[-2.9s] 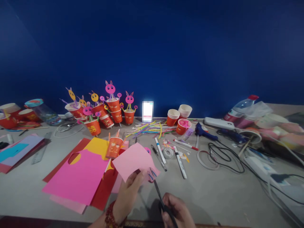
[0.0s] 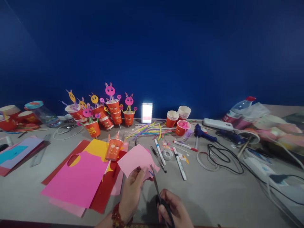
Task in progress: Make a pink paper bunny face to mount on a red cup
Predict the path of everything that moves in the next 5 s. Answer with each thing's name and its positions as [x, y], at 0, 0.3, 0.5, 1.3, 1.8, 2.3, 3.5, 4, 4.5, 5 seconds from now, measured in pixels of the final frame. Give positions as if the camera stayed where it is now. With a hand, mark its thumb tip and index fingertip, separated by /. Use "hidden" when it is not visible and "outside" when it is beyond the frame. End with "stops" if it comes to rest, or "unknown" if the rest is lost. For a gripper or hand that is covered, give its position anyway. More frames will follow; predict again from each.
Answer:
black-handled scissors: [159, 197] [159, 198] [159, 198] [160, 199] [162, 199] [162, 201] [162, 203] [162, 203] [164, 204] [164, 206]
light pink paper sheet: [137, 161] [137, 161] [137, 161] [138, 161] [139, 160] [140, 161] [142, 162] [143, 161] [144, 162] [143, 165]
left hand: [146, 167]/[147, 169] [146, 168]/[147, 170] [147, 168]/[148, 170] [150, 169]/[151, 170] [149, 167]/[152, 167] [149, 167]/[153, 167] [149, 167]/[150, 174] [147, 168]/[146, 173] [150, 172]/[146, 177] [148, 175]/[144, 183]
right hand: [160, 203]/[162, 207] [160, 204]/[163, 207] [160, 205]/[164, 207] [164, 208]/[165, 209] [164, 211]/[167, 211] [165, 213]/[168, 212] [165, 218]/[169, 216] [166, 219]/[169, 215] [161, 218]/[174, 216] [171, 225]/[170, 221]

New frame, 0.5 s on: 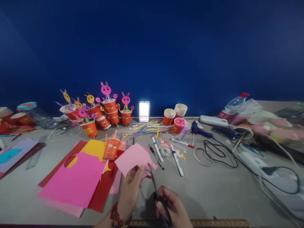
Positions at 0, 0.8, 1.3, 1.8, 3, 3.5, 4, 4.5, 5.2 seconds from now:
black-handled scissors: [157, 194] [158, 195] [159, 196] [160, 197] [160, 199] [159, 200] [162, 200] [161, 203] [161, 203]
light pink paper sheet: [134, 160] [135, 159] [137, 159] [137, 159] [139, 160] stops
left hand: [144, 166]/[145, 168] [147, 167]/[148, 167] [146, 165]/[149, 165] [146, 165]/[150, 165] [146, 165]/[148, 172] [144, 166]/[143, 171] [147, 170]/[143, 175] [145, 173]/[142, 180] [145, 172]/[140, 179]
right hand: [157, 201]/[161, 203] [161, 204]/[163, 205] [161, 207]/[165, 207] [162, 208]/[166, 207] [162, 214]/[167, 211] [163, 214]/[167, 211] [159, 214]/[171, 211] [168, 220]/[167, 216] [168, 221]/[171, 217]

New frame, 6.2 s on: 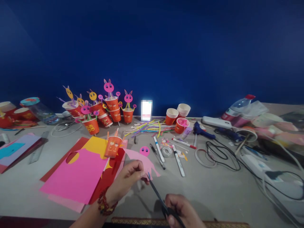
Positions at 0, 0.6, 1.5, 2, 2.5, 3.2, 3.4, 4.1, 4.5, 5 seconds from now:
light pink paper sheet: [143, 160] [140, 161] [139, 162] [138, 163] [137, 164] [136, 164] stops
left hand: [146, 172]/[142, 177] [146, 172]/[145, 179] [148, 174]/[145, 181] [149, 176]/[147, 184] [148, 177]/[146, 185] [146, 174]/[148, 172] [146, 176]/[148, 173] [148, 175]/[145, 172] stops
right hand: [170, 220]/[172, 215] [169, 221]/[170, 215] [169, 220]/[169, 216] [168, 221]/[168, 215] [169, 222]/[167, 216] [163, 224]/[167, 216] [166, 225]/[166, 218] [163, 218]/[165, 216] [162, 216]/[165, 215] [159, 211]/[163, 212]

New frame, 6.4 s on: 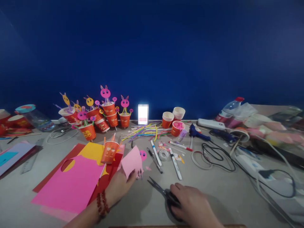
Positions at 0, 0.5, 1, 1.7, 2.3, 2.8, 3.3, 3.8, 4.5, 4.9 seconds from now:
black-handled scissors: [165, 193] [167, 200] [167, 200] [167, 200] [167, 200] [167, 200] [167, 200] [167, 200] [168, 195] [168, 197]
light pink paper sheet: [133, 162] [151, 180] [185, 182] [190, 172] stops
small pink paper bunny ear: [148, 168] [148, 168] [148, 168] hidden hidden [148, 170] [145, 172] [144, 167] [142, 169] [141, 167]
left hand: [138, 171]/[140, 166] [154, 190]/[160, 194] [155, 191]/[158, 191] [148, 168]/[148, 170] [146, 169]/[148, 172] [149, 170]/[146, 168] [146, 174]/[148, 171] [146, 166]/[144, 171] [144, 165]/[140, 170] [143, 166]/[140, 170]
right hand: [180, 205]/[174, 198] [164, 186]/[161, 175] [196, 178]/[193, 166] [168, 176]/[163, 173] [160, 173]/[156, 174] [151, 171]/[149, 166] [146, 172]/[148, 171] [146, 165]/[150, 169] [176, 216]/[175, 201] [182, 207]/[180, 207]

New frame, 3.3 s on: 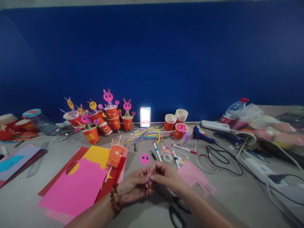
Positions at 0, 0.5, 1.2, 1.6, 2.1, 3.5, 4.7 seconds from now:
black-handled scissors: [174, 206] [174, 206] [174, 201] [174, 203] [171, 200] [169, 203] [171, 176]
small pink paper bunny ear: [149, 177] [147, 172] [146, 174] [144, 171] [147, 175] [151, 179] [157, 183]
left hand: [150, 178]/[152, 175] [150, 170]/[148, 176] [148, 169]/[144, 174] [147, 170]/[144, 174] [150, 175]/[145, 177] [154, 183]/[148, 180] [158, 182]/[155, 184]
right hand: [150, 176]/[152, 176] [150, 170]/[154, 173] [182, 223]/[181, 207] [188, 213]/[185, 213] [169, 209]/[173, 209] [172, 216]/[175, 214] [156, 180]/[163, 178]

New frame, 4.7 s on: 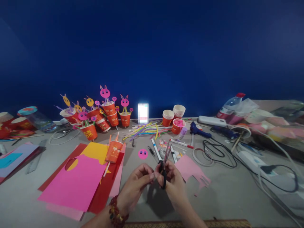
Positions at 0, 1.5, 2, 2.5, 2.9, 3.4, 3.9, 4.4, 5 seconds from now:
black-handled scissors: [164, 166] [160, 168] [150, 182] [149, 182] [149, 181] [150, 181] [160, 179] stops
small pink paper bunny ear: [153, 175] [146, 174] [145, 167] [144, 166] [144, 165] [142, 165] [142, 173] stops
left hand: [155, 175]/[151, 177] [146, 172]/[144, 174] [144, 166]/[143, 169] [144, 164]/[143, 168] [144, 165]/[142, 168] [142, 163]/[140, 166] [134, 177]/[136, 178] [143, 175]/[143, 173] [143, 175]/[144, 175]
right hand: [152, 173]/[159, 171] [147, 173]/[152, 169] [145, 193]/[152, 193] [144, 193]/[151, 192] [144, 191]/[152, 192] [145, 189]/[153, 192] [153, 183]/[164, 188] stops

